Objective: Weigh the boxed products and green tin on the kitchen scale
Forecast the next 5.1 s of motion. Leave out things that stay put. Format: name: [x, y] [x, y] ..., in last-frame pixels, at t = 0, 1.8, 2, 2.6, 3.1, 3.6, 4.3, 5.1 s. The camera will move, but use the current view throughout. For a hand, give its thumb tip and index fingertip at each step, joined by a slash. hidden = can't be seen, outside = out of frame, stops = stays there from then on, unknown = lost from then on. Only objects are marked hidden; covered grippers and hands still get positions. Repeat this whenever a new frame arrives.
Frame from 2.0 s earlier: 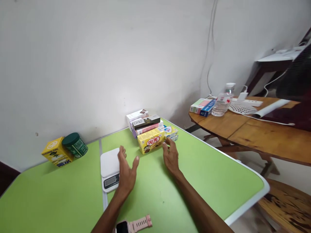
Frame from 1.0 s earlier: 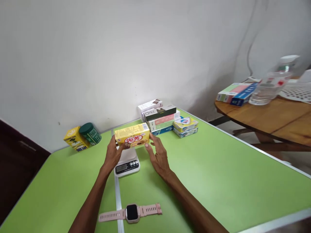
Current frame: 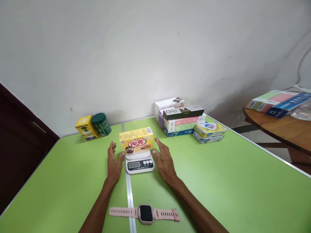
white and yellow soap box: [209, 132] [209, 132] [209, 132] [205, 129] [207, 148] [156, 145] [137, 145] [137, 144]
right hand: [155, 150]/[155, 139] [172, 154]/[172, 144] [230, 144]/[230, 141] unknown

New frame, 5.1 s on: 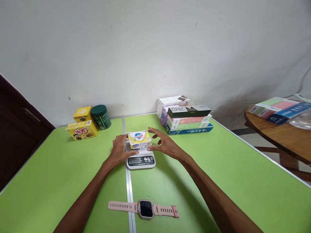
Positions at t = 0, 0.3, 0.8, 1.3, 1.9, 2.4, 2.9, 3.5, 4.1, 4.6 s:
white and yellow soap box: [139, 140] [139, 141] [106, 133] [104, 131] [101, 129] stops
black and white R&O box: [189, 111] [189, 111] [189, 111] [189, 111] [189, 111] [189, 111] [189, 111] [193, 109] [195, 106] [140, 140]
left hand: [136, 152]/[130, 136] [137, 151]/[131, 142] [107, 140]/[102, 131] [86, 136]/[72, 134] [82, 137]/[69, 136] [116, 133]/[106, 126] [179, 115]/[165, 112] [186, 113]/[174, 108] [180, 114]/[172, 106] [128, 146]/[124, 138]
right hand: [148, 148]/[148, 129] [143, 148]/[141, 136] [112, 139]/[113, 131] [109, 135]/[110, 129] [110, 136]/[110, 124] [215, 133]/[215, 128] [217, 121]/[215, 115] [217, 109]/[211, 106] [222, 106]/[215, 102] [159, 142]/[155, 136]

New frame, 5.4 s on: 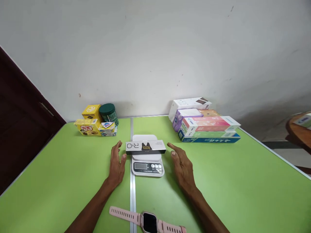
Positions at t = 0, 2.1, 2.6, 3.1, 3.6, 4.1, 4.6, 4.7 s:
black and white R&O box: [146, 147] [90, 138] [85, 141] stops
pink toothpaste box: [210, 123] [210, 123] [210, 123] [210, 121] [166, 135] [147, 143] stops
left hand: [124, 153]/[121, 142] [90, 133]/[79, 127] [142, 125]/[128, 115] [213, 122]/[202, 116] [150, 136]/[149, 128] [121, 143]/[121, 138] [118, 145]/[118, 137] [119, 145]/[118, 137]
right hand: [171, 152]/[166, 145] [254, 126]/[249, 121] [251, 118]/[244, 115] [254, 118]/[237, 116] [200, 140]/[187, 129] [176, 147]/[169, 141] stops

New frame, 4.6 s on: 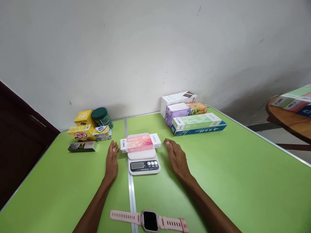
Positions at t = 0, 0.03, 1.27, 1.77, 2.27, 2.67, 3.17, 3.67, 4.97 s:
pink toothpaste box: [140, 142] [140, 142] [78, 146] [71, 150] [77, 147] stops
light green toothpaste box: [196, 121] [196, 121] [196, 121] [196, 121] [196, 121] [194, 120] [190, 118] [137, 138] [130, 144]
left hand: [113, 148]/[113, 141] [114, 149]/[113, 141] [67, 147]/[66, 145] [66, 148]/[64, 147] [80, 150]/[70, 143] [171, 118]/[163, 115] [181, 115]/[171, 114] [119, 143]/[117, 137] [112, 155]/[107, 144]
right hand: [167, 142]/[162, 139] [167, 142]/[163, 139] [83, 149]/[89, 140] [83, 152]/[93, 139] [188, 138]/[186, 130] [223, 121]/[221, 114] [222, 124]/[217, 117] [160, 148]/[161, 136] [146, 151]/[146, 140]

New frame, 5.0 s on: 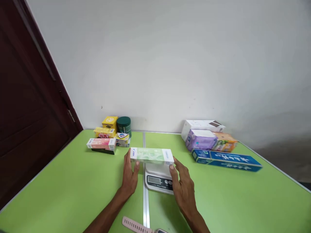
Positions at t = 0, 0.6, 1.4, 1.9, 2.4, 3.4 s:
light green toothpaste box: [152, 155] [99, 139] stops
blue toothpaste box: [226, 160] [226, 160] [226, 160] [226, 156] [225, 162] [159, 159]
left hand: [136, 160]/[130, 149] [95, 139]/[87, 135] [180, 164]/[167, 145] [215, 159]/[197, 146] [221, 173]/[191, 148] [130, 157]/[128, 150]
right hand: [170, 166]/[169, 156] [108, 144]/[112, 138] [253, 173]/[252, 167] [275, 161]/[259, 157] [297, 186]/[263, 171] [198, 168]/[189, 165]

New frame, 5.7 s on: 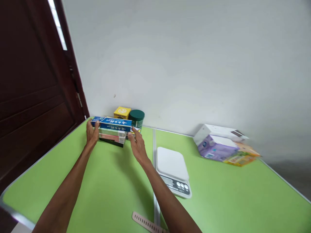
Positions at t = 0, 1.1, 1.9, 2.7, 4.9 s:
purple tissue pack: [217, 148] hidden [224, 160] [175, 156] [97, 140]
orange tissue pack: [242, 155] [244, 152] [266, 175] [254, 173] [254, 173]
right hand: [128, 134]/[130, 125] [276, 155]/[247, 150] [306, 192]/[283, 181] [194, 166]/[191, 154] unknown

